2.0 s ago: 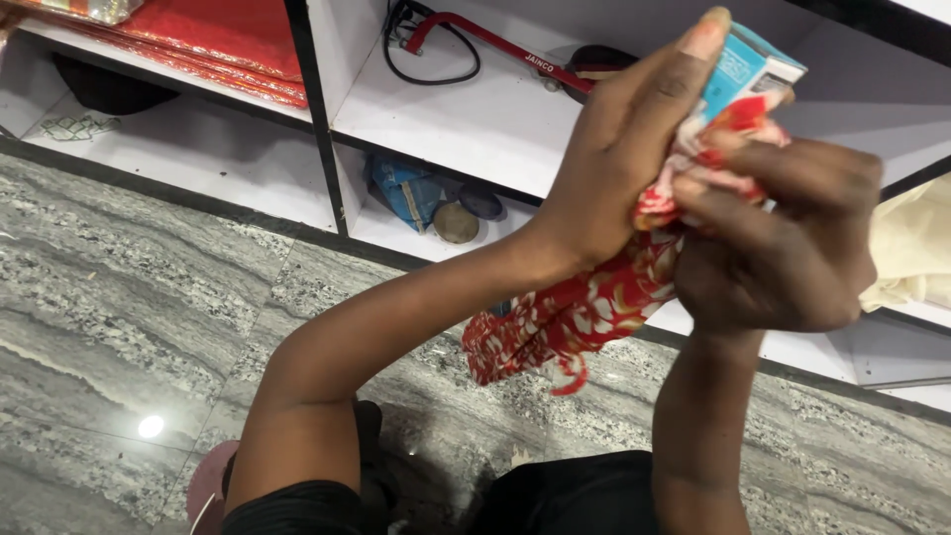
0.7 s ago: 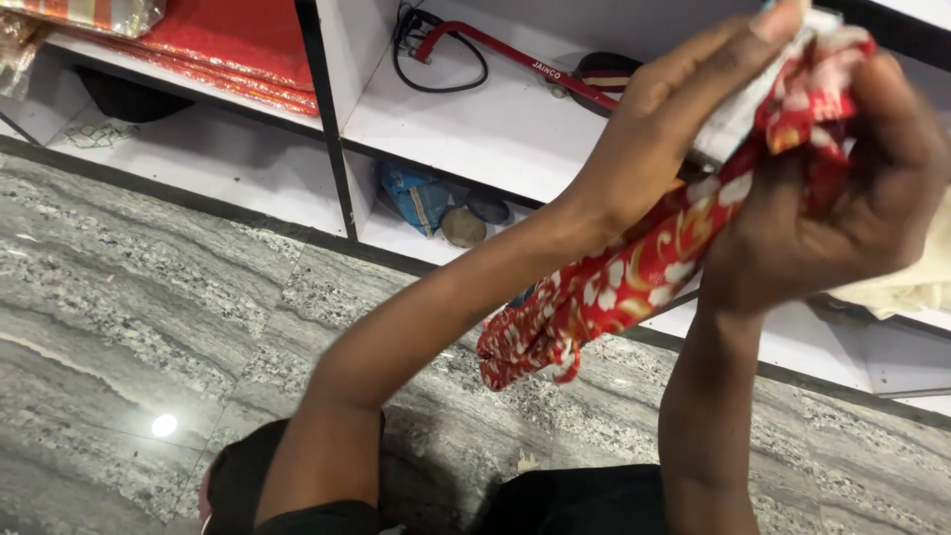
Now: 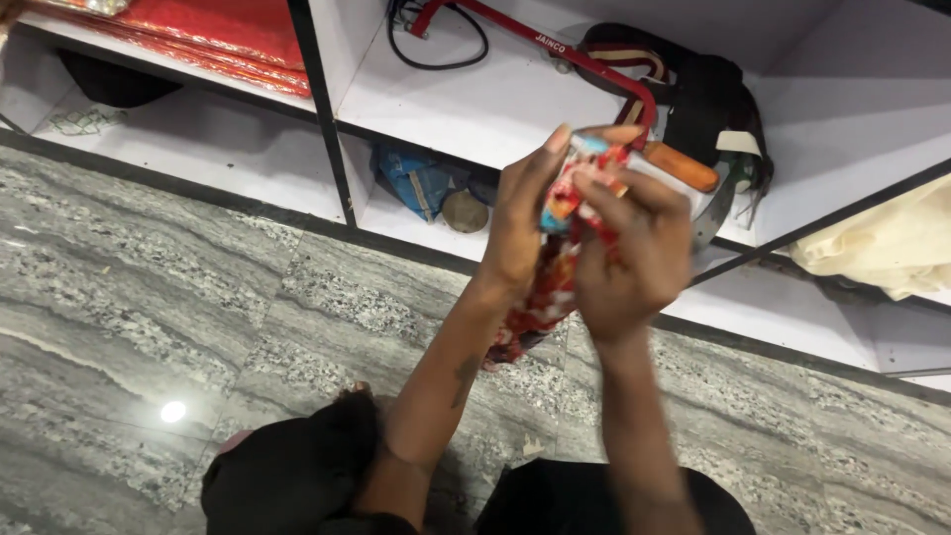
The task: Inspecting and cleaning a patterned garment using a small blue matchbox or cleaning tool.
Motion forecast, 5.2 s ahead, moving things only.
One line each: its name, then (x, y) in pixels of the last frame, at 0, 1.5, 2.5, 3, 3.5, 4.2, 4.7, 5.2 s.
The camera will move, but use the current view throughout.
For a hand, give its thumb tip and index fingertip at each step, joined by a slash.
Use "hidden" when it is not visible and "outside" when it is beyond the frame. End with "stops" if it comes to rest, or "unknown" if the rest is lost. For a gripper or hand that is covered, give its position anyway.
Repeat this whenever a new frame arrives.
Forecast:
small blue and white box: (572, 181) (540, 214) (561, 212) (574, 236) (576, 253) (577, 227) (565, 227) (578, 249)
red floral cloth: (553, 279) (530, 307) (535, 309) (562, 311) (566, 319) (562, 326) (565, 334) (552, 350)
left hand: (545, 140)/(623, 137) (508, 182)/(557, 178) (533, 184)/(572, 182) (563, 203)/(600, 206) (571, 216)/(599, 227) (565, 200)/(600, 192) (555, 206)/(588, 179) (558, 244)/(620, 220)
right hand: (598, 203)/(582, 181) (539, 264)/(540, 258) (563, 261)/(549, 238) (587, 254)/(591, 233) (608, 255)/(611, 236) (597, 274)/(603, 246) (612, 258)/(607, 239) (555, 283)/(603, 221)

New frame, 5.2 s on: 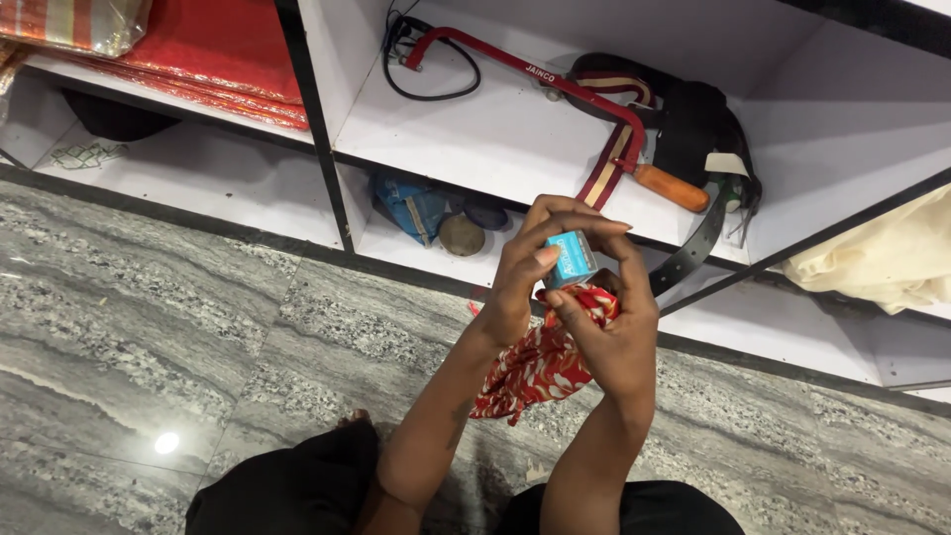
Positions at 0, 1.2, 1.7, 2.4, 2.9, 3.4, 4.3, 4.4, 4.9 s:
small blue and white box: (571, 259) (609, 274) (614, 281) (596, 268) (598, 277) (618, 270) (620, 261) (618, 262) (603, 264)
red floral cloth: (547, 360) (553, 360) (559, 358) (564, 357) (572, 358) (584, 345) (587, 334) (585, 333) (573, 339)
left hand: (550, 255)/(611, 230) (595, 296)/(621, 229) (591, 304)/(616, 239) (571, 290)/(566, 223) (570, 288)/(574, 230) (577, 282)/(584, 271) (582, 288)/(578, 261) (578, 284)/(568, 243) (566, 278)/(563, 256)
right hand: (548, 293)/(595, 230) (595, 279)/(641, 238) (612, 290)/(631, 236) (591, 280)/(601, 240) (594, 285)/(600, 243) (618, 288)/(622, 238) (614, 262)/(633, 235) (614, 262)/(629, 236) (608, 268)/(616, 242)

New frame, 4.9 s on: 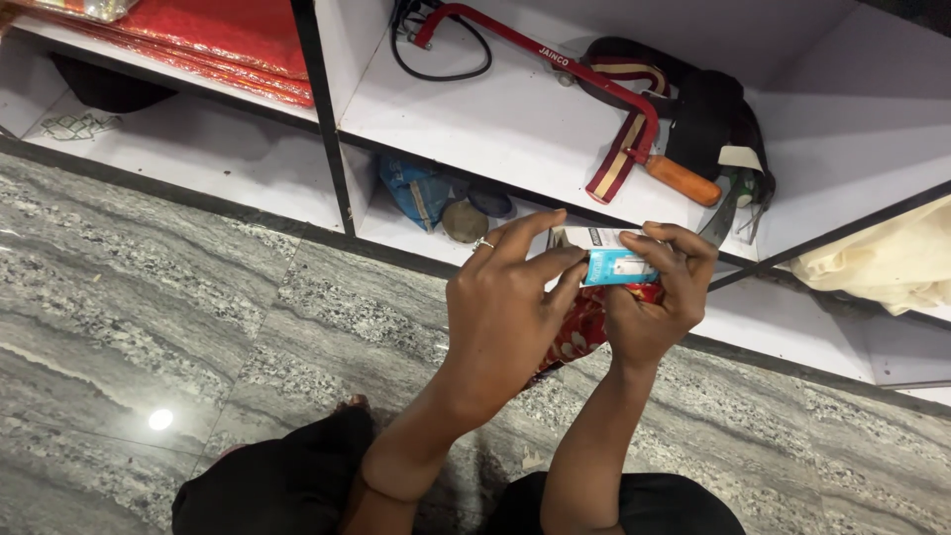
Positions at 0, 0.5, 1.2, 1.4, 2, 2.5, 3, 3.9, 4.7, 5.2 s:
small blue and white box: (615, 259) (626, 260) (638, 267) (632, 272) (615, 274) (609, 259) (563, 245) (578, 300) (522, 292) (531, 278)
red floral cloth: (580, 333) (567, 339) (576, 349) (576, 353) (554, 357) (546, 348) (541, 347) (558, 345) (543, 341) (549, 324)
left hand: (578, 271)/(575, 248) (593, 276)/(590, 254) (599, 300)/(603, 285) (594, 306)/(600, 298) (579, 290)/(580, 277) (575, 258)/(578, 240) (507, 197)/(533, 154) (596, 244)/(608, 236) (537, 216)/(571, 235) (538, 208)/(568, 181)
right hand: (617, 262)/(628, 237) (621, 257)/(642, 243) (623, 264)/(646, 238) (607, 271)/(630, 243) (593, 289)/(606, 242) (573, 282)/(597, 236) (543, 284)/(580, 230) (603, 246)/(617, 233) (565, 281)/(560, 246) (592, 257)/(559, 236)

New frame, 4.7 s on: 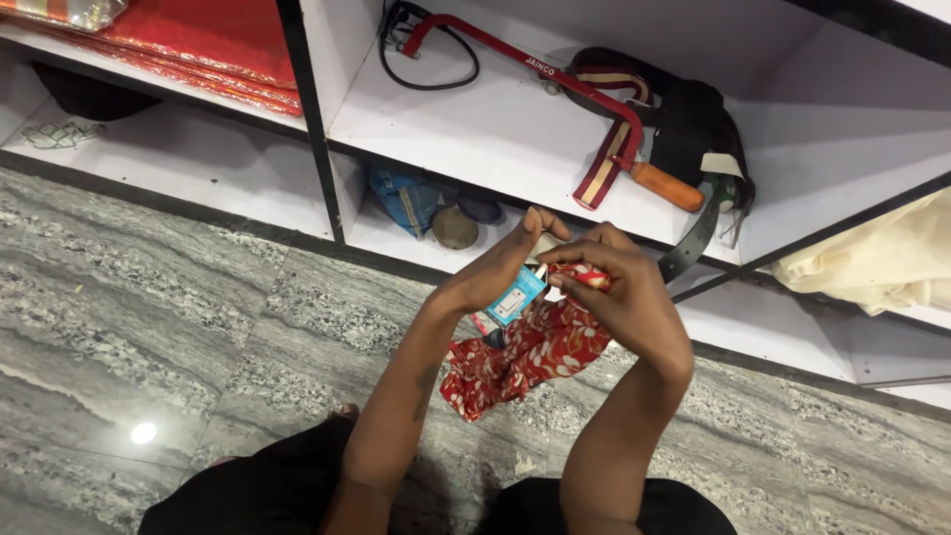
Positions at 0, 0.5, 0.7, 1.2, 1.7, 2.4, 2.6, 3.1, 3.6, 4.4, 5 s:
small blue and white box: (513, 297) (521, 284) (522, 284) (526, 277) (526, 287) (532, 287) (534, 287) (536, 282) (509, 262) (464, 258) (444, 261)
red floral cloth: (535, 345) (540, 328) (541, 334) (551, 335) (541, 342) (546, 344) (545, 347) (543, 346) (549, 335) (520, 348) (509, 351)
left hand: (526, 222)/(560, 240) (525, 215)/(555, 188) (531, 223)/(550, 174) (534, 258)/(548, 168) (526, 223)/(552, 170) (538, 231)/(548, 162) (544, 235)/(546, 157) (526, 244)/(533, 145) (511, 201)/(520, 162) (429, 201)/(446, 151) (392, 212)/(405, 178)
right hand: (555, 285)/(549, 251) (580, 262)/(547, 242) (603, 268)/(550, 246) (592, 263)/(579, 231) (557, 272)/(545, 241) (560, 269)/(553, 248) (561, 280)/(554, 257) (551, 282)/(554, 258) (589, 236)/(598, 219) (516, 308)/(518, 275) (508, 304)/(505, 283)

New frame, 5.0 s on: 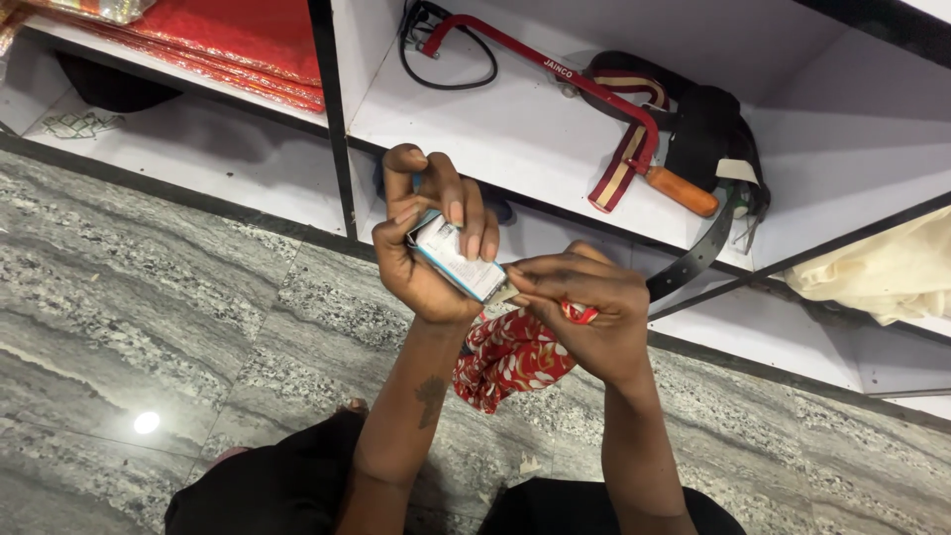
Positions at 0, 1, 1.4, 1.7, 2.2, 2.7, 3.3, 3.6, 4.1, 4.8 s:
small blue and white box: (458, 257) (465, 255) (510, 255) (501, 239) (499, 240) (569, 223) (595, 223) stops
red floral cloth: (519, 349) (506, 341) (560, 333) (504, 330) (506, 336) (542, 300) (551, 307) stops
left hand: (409, 206)/(424, 173) (414, 201)/(439, 191) (487, 201)/(520, 168) (483, 180)/(508, 153) (479, 192)/(488, 178) (546, 183)/(554, 177) (555, 203)/(558, 182) (565, 215)/(567, 200) (569, 224)/(586, 190) (568, 224)/(588, 205)
right hand: (518, 302)/(517, 281) (515, 269)/(526, 261) (661, 239)/(656, 249) (522, 272)/(515, 255) (496, 271)/(502, 216) (578, 231)/(592, 194) (612, 234)/(631, 187) (617, 235)/(636, 192) stops

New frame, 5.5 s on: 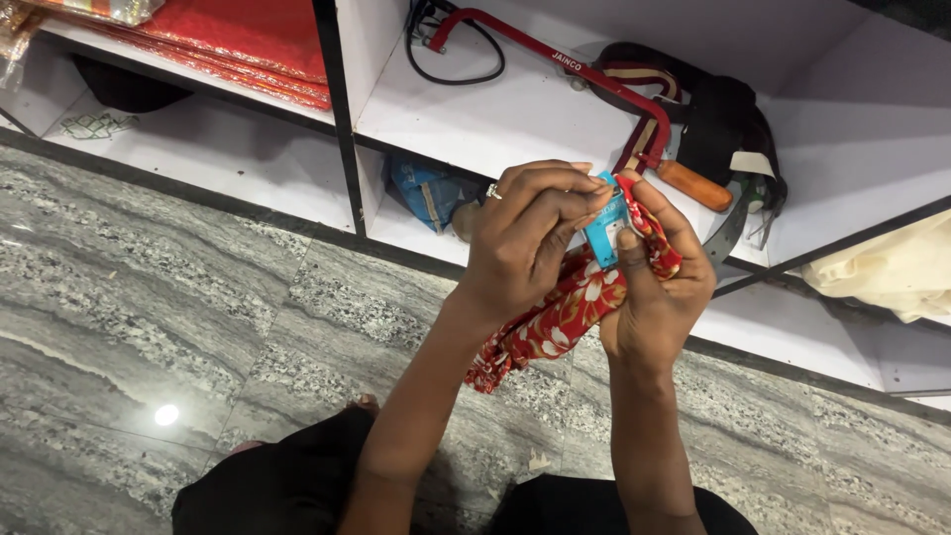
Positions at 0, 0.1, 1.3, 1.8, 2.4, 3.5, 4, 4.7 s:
small blue and white box: (606, 223) (608, 219) (524, 213) (521, 211) (546, 226) (529, 225) (523, 227) (534, 226)
red floral cloth: (562, 317) (565, 309) (518, 330) (514, 337) (546, 319) (517, 340) (496, 319) (527, 332)
left hand: (594, 214)/(602, 194) (598, 207)/(606, 183) (504, 174)/(530, 169) (512, 200)/(526, 165) (540, 193)/(574, 162) (516, 176)/(545, 177) (492, 187)/(522, 191) (508, 189)/(554, 170)
right hand: (617, 230)/(641, 188) (618, 227)/(644, 185) (536, 263)/(523, 258) (514, 282)/(501, 273) (576, 237)/(566, 226) (541, 283)/(514, 279) (476, 306)/(484, 268) (528, 280)/(532, 277)

